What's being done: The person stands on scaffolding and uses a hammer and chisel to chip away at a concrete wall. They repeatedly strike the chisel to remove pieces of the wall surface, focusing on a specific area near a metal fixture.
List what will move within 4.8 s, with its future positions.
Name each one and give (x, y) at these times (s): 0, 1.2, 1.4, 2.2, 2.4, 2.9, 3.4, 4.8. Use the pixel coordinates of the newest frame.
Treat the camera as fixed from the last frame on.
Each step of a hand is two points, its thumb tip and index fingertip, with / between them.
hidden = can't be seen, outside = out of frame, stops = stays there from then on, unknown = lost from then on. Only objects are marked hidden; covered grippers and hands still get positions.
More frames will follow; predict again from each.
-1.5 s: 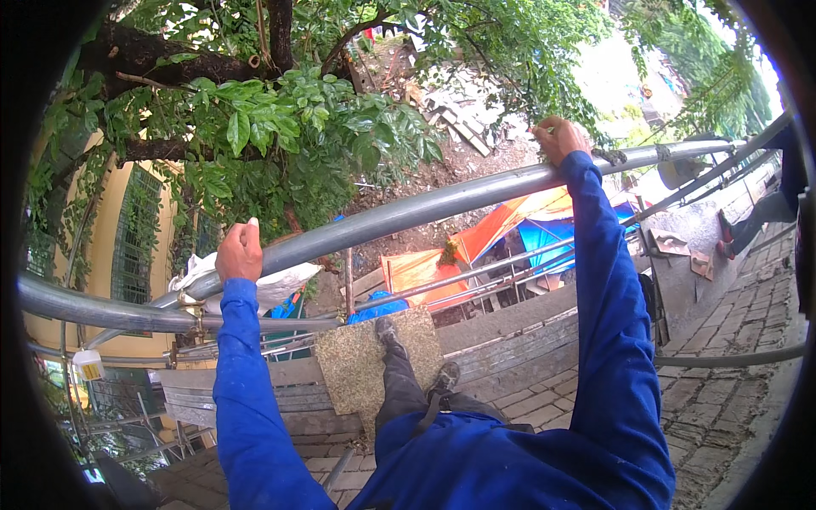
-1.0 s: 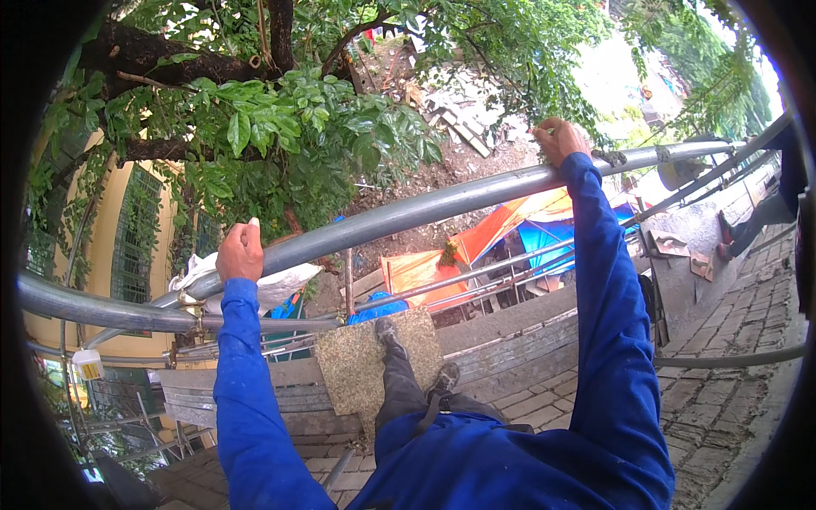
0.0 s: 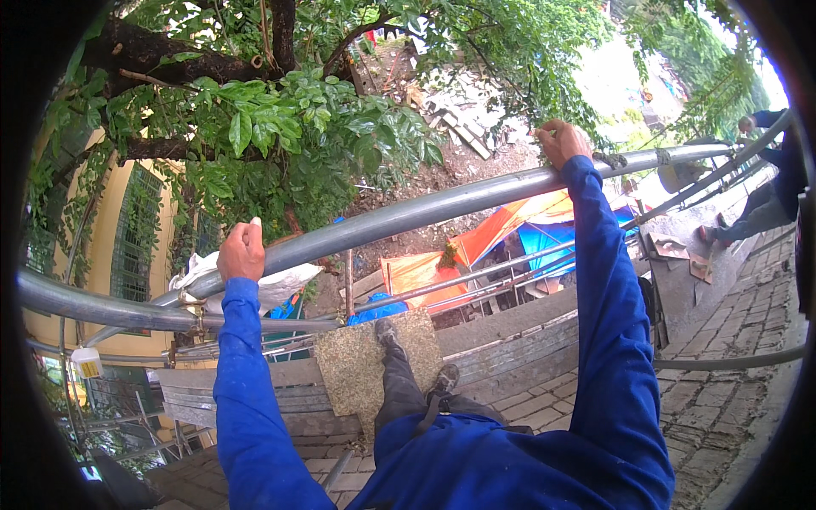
left hand: (257, 221)/(254, 234) (257, 221)/(253, 235) (257, 220)/(253, 234) (255, 221)/(253, 237) (256, 221)/(254, 236) (255, 221)/(253, 235) (257, 221)/(253, 234) (274, 211)/(270, 224)
right hand: (538, 134)/(545, 132) (539, 133)/(546, 132) (539, 134)/(545, 132) (538, 134)/(545, 132) (538, 134)/(545, 132) (537, 134)/(544, 132) (538, 132)/(546, 132) (506, 397)/(513, 393)

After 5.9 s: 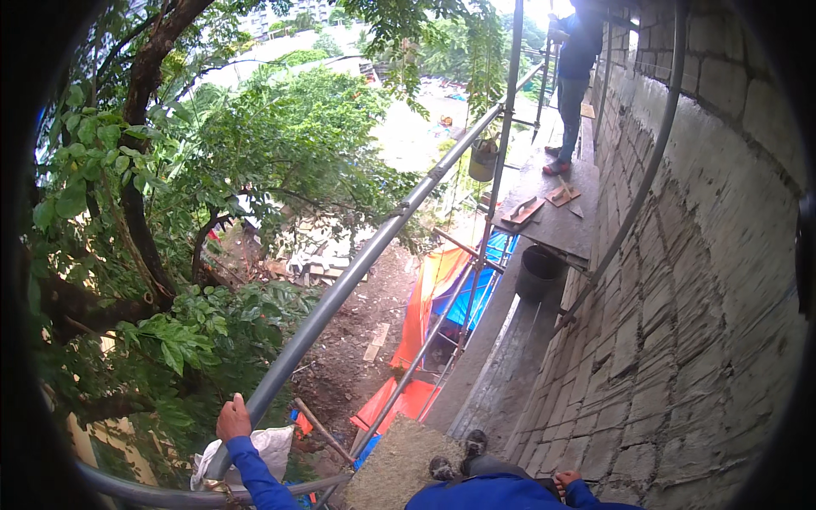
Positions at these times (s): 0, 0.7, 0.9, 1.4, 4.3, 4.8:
right hand: (556, 475)/(556, 478) (549, 474)/(549, 475) (538, 482)/(538, 482) (534, 485)/(536, 488) (548, 473)/(550, 473) (553, 449)/(555, 448)

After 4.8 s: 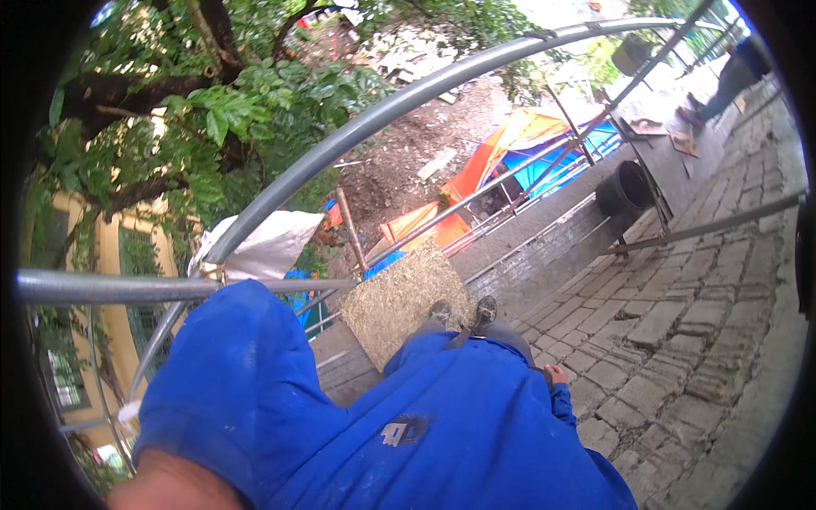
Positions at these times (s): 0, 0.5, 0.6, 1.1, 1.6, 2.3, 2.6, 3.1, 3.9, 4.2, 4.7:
white woven sack: (265, 245) (265, 245) (265, 245) (265, 245) (265, 245) (193, 256) (200, 236) (216, 222) (220, 225) (207, 220) (203, 236)
right hand: (546, 365)/(547, 365) (560, 306)/(560, 307) (555, 291)/(555, 292) (492, 245)/(491, 239) (275, 244)/(272, 223) (209, 250)/(211, 245) (193, 209)/(199, 216) (236, 193)/(236, 194) (242, 190)/(236, 190) (224, 196)/(218, 197) (205, 202)/(198, 201)

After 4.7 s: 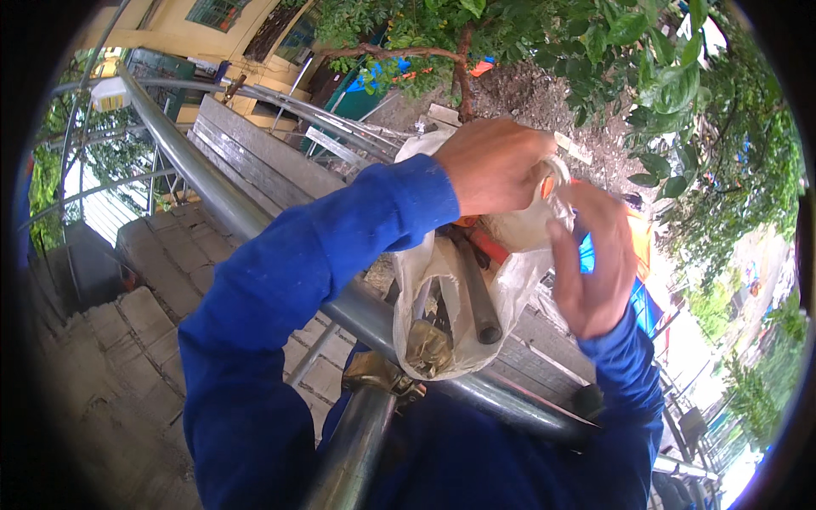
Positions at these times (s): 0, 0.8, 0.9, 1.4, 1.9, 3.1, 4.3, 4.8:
white woven sack: (465, 272) (463, 281) (460, 287) (462, 294) (466, 295) (471, 287) (450, 253) (456, 240)
orange-handled pointed trowel: (482, 240) (482, 240) (482, 240) hidden hidden hidden (508, 292) (598, 223)
left hand: (537, 172)/(540, 159) (514, 196)/(518, 189) (511, 208)/(517, 202) (512, 235)/(523, 225) (519, 252)/(533, 242) (536, 245)/(552, 233) (508, 203)/(523, 198) (496, 184)/(515, 180)
right hand: (555, 228)/(553, 200) (440, 205)/(431, 207) (438, 204)/(427, 208) (432, 215)/(421, 220) (454, 220)/(443, 228) (499, 205)/(488, 220) (582, 387)/(580, 365) (654, 313)/(688, 313)

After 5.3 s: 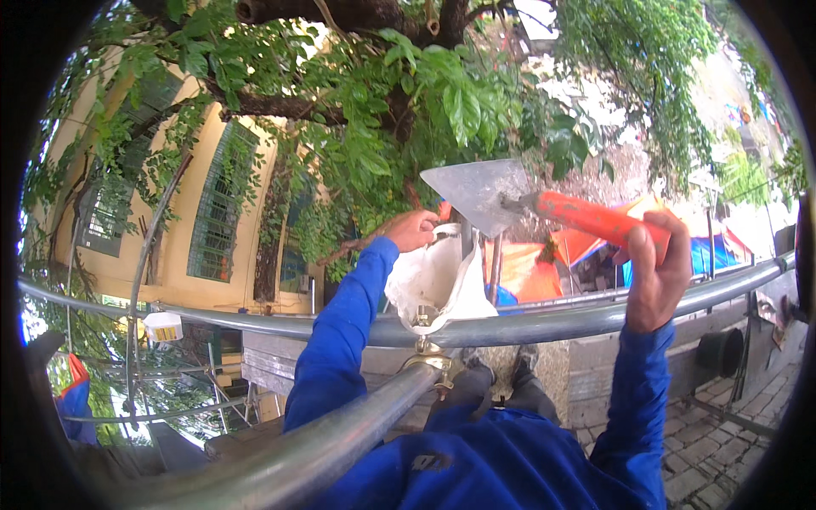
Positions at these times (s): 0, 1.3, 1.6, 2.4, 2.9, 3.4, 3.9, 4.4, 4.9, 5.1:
white woven sack: (436, 280) (457, 276) (456, 264) (470, 272) (464, 277) stops
orange-handled pointed trowel: (525, 204) (383, 356) (355, 289) (382, 338) (332, 282) (335, 285) (357, 338) (289, 394) (283, 460) (288, 467)
claw hammer: (467, 237) hidden hidden hidden hidden (474, 242) (522, 163) (577, 456) (378, 455) (377, 443)
left hand: (434, 239)/(433, 220) (382, 335)/(366, 321) (387, 313)/(372, 299) (387, 309)/(370, 297) (379, 313)/(375, 317) (374, 314)/(371, 318) (375, 313)/(371, 315) (320, 412)/(312, 413) (309, 471)/(300, 473) (309, 477)/(303, 481)
right hand: (637, 229)/(646, 220) (436, 233)/(436, 227) (434, 212)/(436, 196) (466, 272)/(447, 266) (494, 278)/(489, 268) (506, 198)/(502, 188) (589, 199)/(603, 178) (560, 454)/(578, 402) (402, 451)/(401, 441) (401, 440)/(398, 430)

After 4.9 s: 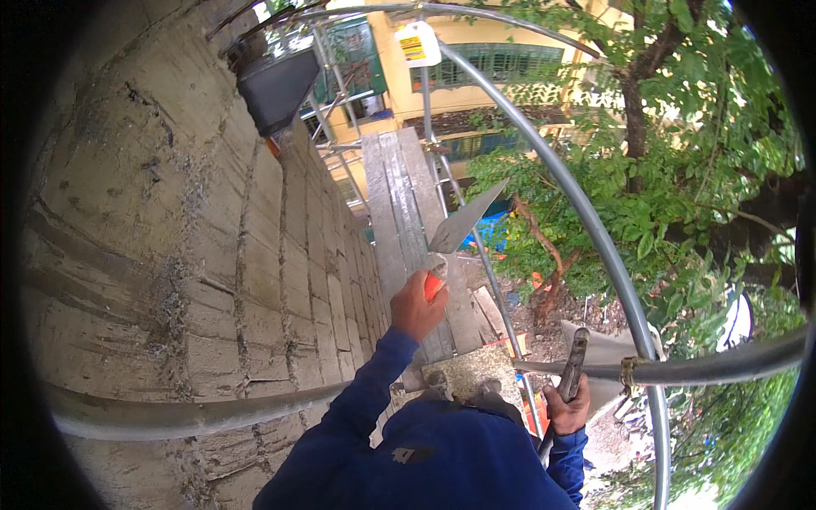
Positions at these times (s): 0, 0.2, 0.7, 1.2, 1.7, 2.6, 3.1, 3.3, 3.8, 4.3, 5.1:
orange-handled pointed trowel: (444, 251) (421, 255) (380, 298) (344, 170) (334, 92) (327, 89) stops
claw hammer: (570, 376) (552, 365) (529, 306) (449, 178) (392, 99) (348, 70) (350, 60) (362, 65) (337, 83) (348, 79) (336, 90)
left hand: (444, 289)/(432, 276) (422, 287)/(407, 278) (391, 303)/(388, 309) (355, 179)/(355, 184) (343, 100)/(344, 106) (344, 90)/(341, 96) (344, 86)/(343, 91) (344, 85)/(343, 91) (345, 87)/(340, 93) stops
right hand: (548, 387)/(562, 382) (537, 377)/(546, 369) (518, 318)/(522, 307) (443, 193)/(450, 189) (387, 101)/(387, 107) (349, 69)/(346, 79) (354, 58)/(346, 71) (353, 69)/(348, 74) (338, 86)/(339, 91) (339, 86)/(335, 82) (340, 100)/(335, 95)

